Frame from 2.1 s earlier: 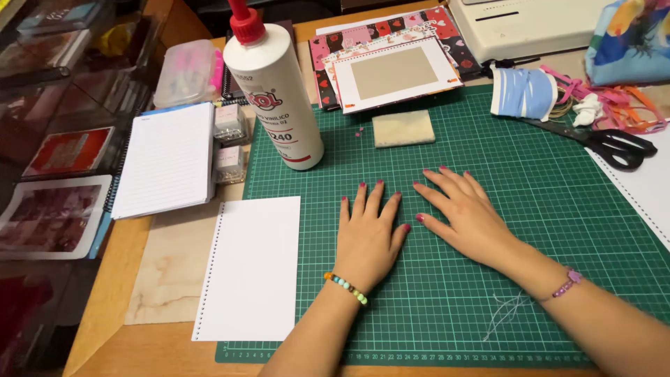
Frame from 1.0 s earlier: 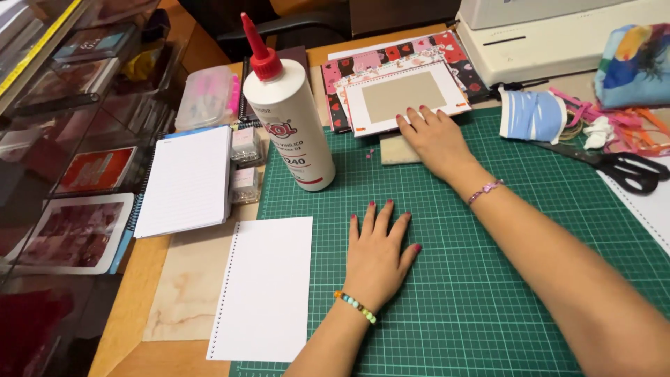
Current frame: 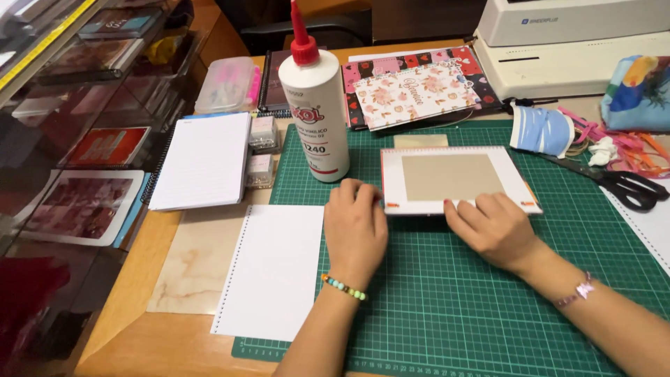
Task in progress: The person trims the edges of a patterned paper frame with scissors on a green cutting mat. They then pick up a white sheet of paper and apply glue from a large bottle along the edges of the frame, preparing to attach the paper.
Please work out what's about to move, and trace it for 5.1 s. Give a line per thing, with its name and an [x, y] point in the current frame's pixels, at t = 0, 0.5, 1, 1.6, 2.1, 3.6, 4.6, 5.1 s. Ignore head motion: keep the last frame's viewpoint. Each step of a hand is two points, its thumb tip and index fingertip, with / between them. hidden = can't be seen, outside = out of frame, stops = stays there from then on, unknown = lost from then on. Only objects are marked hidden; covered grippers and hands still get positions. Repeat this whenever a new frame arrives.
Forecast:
notebook cover with white border and grey center: [453, 179] [451, 224] [446, 230] [440, 225] [435, 225] [442, 222] [454, 222] [431, 222]
black-handled scissors: [604, 177] [604, 177] [604, 177] [604, 177] [604, 177] [594, 173] [605, 173] [506, 197]
left hand: [375, 205]/[379, 203] [432, 239]/[431, 214] [427, 242]/[419, 212] [439, 260]/[423, 216] [450, 273]/[446, 230] [448, 260]/[427, 211] [463, 261]/[436, 216] [450, 256]/[412, 214]
right hand: [450, 212]/[450, 206] [440, 262]/[443, 256] [462, 227]/[462, 202] [485, 210]/[475, 189] [475, 208]/[462, 192] [579, 190]/[581, 175] [611, 189]/[619, 163] [518, 203]/[524, 195]

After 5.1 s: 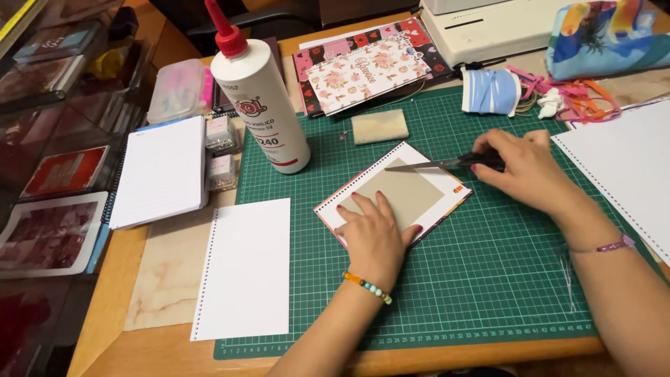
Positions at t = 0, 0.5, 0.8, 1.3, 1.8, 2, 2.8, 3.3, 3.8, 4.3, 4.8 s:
notebook cover with white border and grey center: [393, 198] [392, 207] [380, 213] stops
black-handled scissors: [459, 162] [465, 168] [491, 141] [477, 148] [487, 157] [496, 166] [475, 167] [457, 169] [454, 167] [458, 171] [474, 150]
left hand: [419, 228]/[378, 193] [413, 239]/[411, 186] [420, 234]/[389, 188] [424, 171]/[424, 161] [423, 169]/[426, 168] [422, 169]/[424, 171] [427, 161]/[426, 167] [431, 162]/[429, 166] [431, 160]/[430, 164] [431, 160]/[431, 165] [369, 138]/[371, 143]
right hand: [475, 167]/[480, 157] [500, 178]/[483, 157] [514, 163]/[505, 142] [475, 187]/[499, 154] [498, 189]/[514, 160] [513, 197]/[526, 163] [521, 181]/[511, 164] [500, 183]/[497, 171] [496, 189]/[488, 163] [506, 181]/[499, 170] [509, 166]/[512, 162]

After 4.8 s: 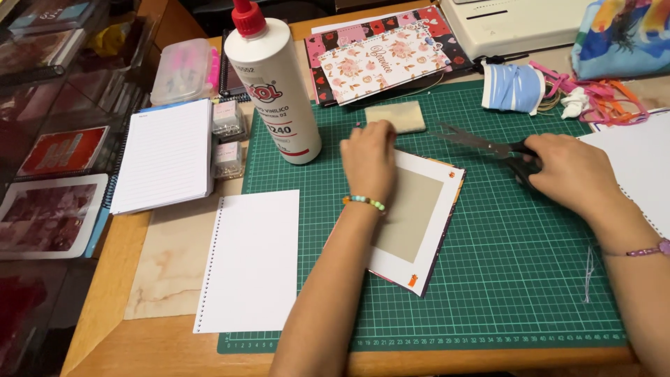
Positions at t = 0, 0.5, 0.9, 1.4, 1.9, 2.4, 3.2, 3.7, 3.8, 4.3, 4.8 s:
black-handled scissors: [502, 151] [513, 155] [537, 177] [523, 176] [492, 172] [517, 179] [531, 179] [532, 160] [534, 156] [520, 169] [510, 222]
left hand: [389, 132]/[390, 138] [422, 164]/[430, 154] [451, 169]/[447, 172] [447, 164]/[444, 168] [447, 163]/[446, 169] [446, 163]/[446, 169] [446, 161]/[445, 166] [359, 130]/[365, 115] [356, 137]/[363, 133] [411, 191]/[418, 186] [418, 292]/[416, 277]
right hand: [533, 168]/[536, 164] [549, 177]/[539, 157] [569, 183]/[566, 179] [563, 185]/[561, 184] [538, 186]/[528, 174] [553, 188]/[555, 188] [559, 186]/[561, 182] [542, 182]/[571, 178] [540, 179]/[566, 174] [526, 204]/[544, 178] [553, 237]/[537, 205]

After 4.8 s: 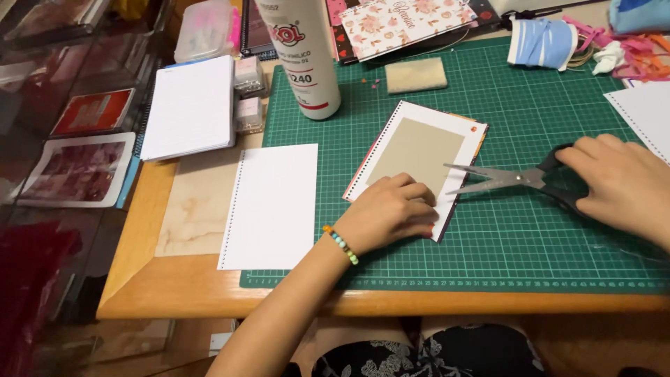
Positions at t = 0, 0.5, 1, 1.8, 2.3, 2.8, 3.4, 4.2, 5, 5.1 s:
notebook cover with white border and grey center: [417, 164] [417, 164] [418, 147] [421, 136] [424, 129] [421, 128] [416, 133] [421, 142] [421, 136] [423, 136]
black-handled scissors: [531, 178] [528, 191] [536, 180] [537, 182] [507, 180] [489, 178] [527, 128] [559, 90] stops
left hand: [434, 233]/[433, 221] [433, 227]/[433, 222] [437, 201]/[435, 205] [446, 187]/[441, 190] [460, 171]/[452, 175] [465, 174]/[459, 170] [408, 132]/[404, 132] [443, 119]/[424, 94] [481, 190]/[463, 136] [478, 190]/[465, 138]
right hand: [574, 193]/[560, 160] [581, 204]/[556, 171] [579, 194]/[570, 165] [576, 197]/[577, 166] [544, 196]/[551, 177] [531, 196]/[532, 172] [536, 163]/[562, 135] [578, 120]/[578, 92] [436, 81]/[454, 85] [432, 84]/[454, 98]

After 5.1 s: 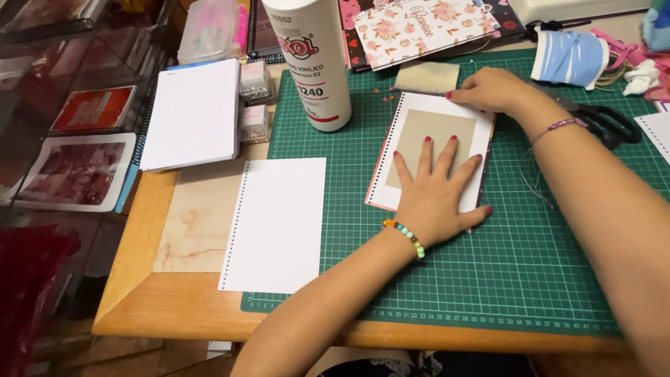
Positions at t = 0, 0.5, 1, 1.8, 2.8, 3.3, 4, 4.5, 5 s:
notebook cover with white border and grey center: [433, 150] [462, 187] [464, 207] [456, 211] [460, 226] stops
white hole-punched sheet of paper: [275, 223] [275, 223] [275, 223] [275, 223] [275, 223] [275, 216] [278, 216] [321, 172] [441, 125]
left hand: [491, 213]/[479, 157] [441, 256]/[455, 207] [434, 248]/[434, 199] [434, 261]/[435, 213] [329, 213]/[329, 191] [326, 216]/[318, 185] [324, 211]/[313, 194] [366, 224]/[350, 182] [383, 148]/[392, 146]
right hand: [445, 95]/[468, 110] [543, 181]/[529, 158] [496, 212]/[486, 165] [497, 245]/[477, 194] [317, 162]/[304, 140] [307, 153]/[299, 141] [320, 158]/[317, 153] [390, 140]/[387, 130] [527, 122]/[542, 125]

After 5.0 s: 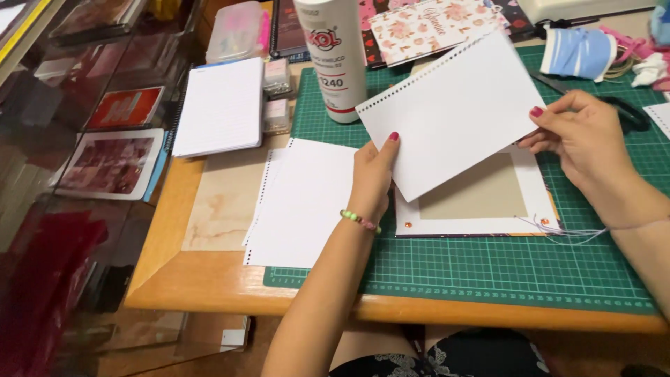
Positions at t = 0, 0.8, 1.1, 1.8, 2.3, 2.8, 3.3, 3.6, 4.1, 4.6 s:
white hole-punched sheet of paper: [450, 110] [474, 146] [450, 153] [449, 159] [441, 130] [485, 170] [479, 184] [477, 190] stops
left hand: [396, 136]/[404, 136] [422, 145]/[413, 168] [415, 138]/[420, 163] [411, 141]/[411, 160] [391, 129]/[383, 110] [406, 167]/[387, 129] [401, 177]/[398, 163] [410, 201]/[406, 165] stops
right hand: [534, 112]/[549, 114] [431, 162]/[438, 171] [415, 152]/[422, 169] [442, 147]/[441, 143] [520, 138]/[512, 113] [547, 177]/[553, 184] [544, 186]/[543, 154] [546, 187]/[542, 144] [546, 194]/[533, 164] [546, 192]/[532, 163]

